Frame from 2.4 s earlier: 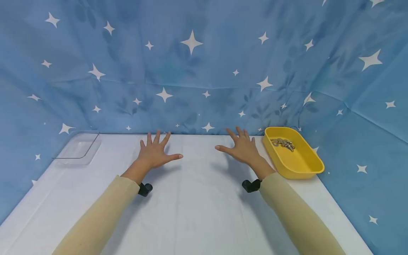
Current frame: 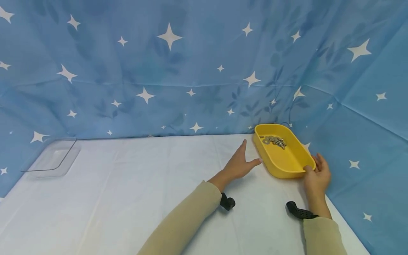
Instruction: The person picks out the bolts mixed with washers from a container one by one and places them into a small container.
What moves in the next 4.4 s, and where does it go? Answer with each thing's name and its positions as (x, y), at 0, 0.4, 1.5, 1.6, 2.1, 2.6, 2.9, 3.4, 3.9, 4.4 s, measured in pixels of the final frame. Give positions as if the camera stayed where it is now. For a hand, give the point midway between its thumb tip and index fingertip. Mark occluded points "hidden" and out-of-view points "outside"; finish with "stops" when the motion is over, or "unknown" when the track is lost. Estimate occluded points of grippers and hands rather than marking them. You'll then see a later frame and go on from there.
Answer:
yellow plastic tray: (284, 151) (280, 152) (260, 151) (259, 151) (248, 152) (233, 153) (224, 153) (209, 154) (191, 156) (171, 157)
left hand: (256, 149) (263, 150) (246, 152) (245, 152) (234, 152) (217, 153) (207, 153) (190, 154) (172, 157) (151, 158)
right hand: (319, 160) (314, 159) (291, 154) (289, 154) (279, 153) (261, 152) (252, 154) (235, 155) (218, 157) (197, 156)

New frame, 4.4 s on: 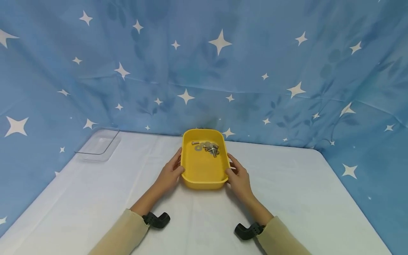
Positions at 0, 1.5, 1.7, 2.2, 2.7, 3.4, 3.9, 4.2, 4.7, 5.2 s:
left hand: (185, 157) (182, 156) (182, 155) (184, 155) (197, 143) (212, 144) (216, 146) (216, 149) stops

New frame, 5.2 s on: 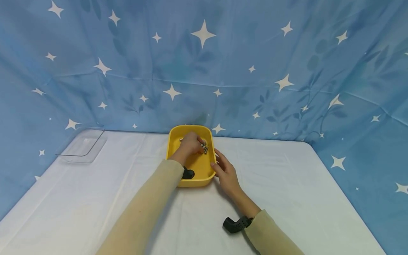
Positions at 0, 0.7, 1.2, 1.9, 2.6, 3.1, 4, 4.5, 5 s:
silver bolt: hidden hidden (198, 137) (185, 132) (164, 130) (146, 131) (114, 129) (95, 132) (88, 136)
left hand: (206, 148) (208, 147) (205, 142) (193, 134) (173, 133) (154, 133) (123, 130) (104, 132) (97, 137)

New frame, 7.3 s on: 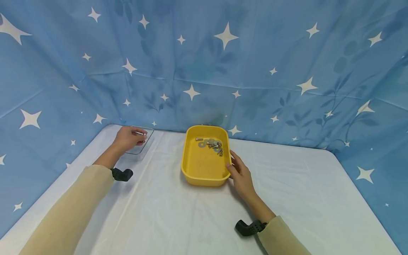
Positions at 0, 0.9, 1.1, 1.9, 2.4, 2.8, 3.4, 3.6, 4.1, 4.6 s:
left hand: (148, 135) (146, 136) (148, 138) (148, 141) (149, 141) (148, 135) (173, 126) (182, 128) (202, 131) (214, 133)

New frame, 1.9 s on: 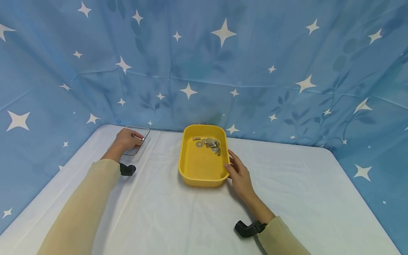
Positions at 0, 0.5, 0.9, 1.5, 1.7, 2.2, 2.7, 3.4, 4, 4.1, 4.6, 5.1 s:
left hand: (144, 141) (145, 141) (144, 135) (170, 126) (179, 128) (199, 131) (212, 133) (214, 140) (214, 145) stops

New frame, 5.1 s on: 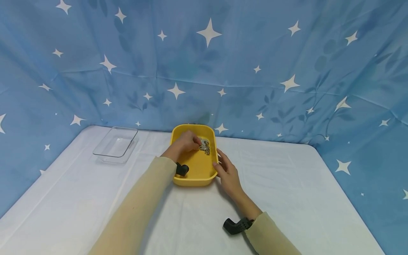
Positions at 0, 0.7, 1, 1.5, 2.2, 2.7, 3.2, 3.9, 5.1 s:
silver bolt: hidden hidden hidden (196, 138) (183, 135) (165, 134) (140, 133) (122, 135) (126, 142)
left hand: (203, 147) (203, 148) (203, 147) (201, 139) (189, 136) (172, 134) (147, 132) (128, 134) (130, 143)

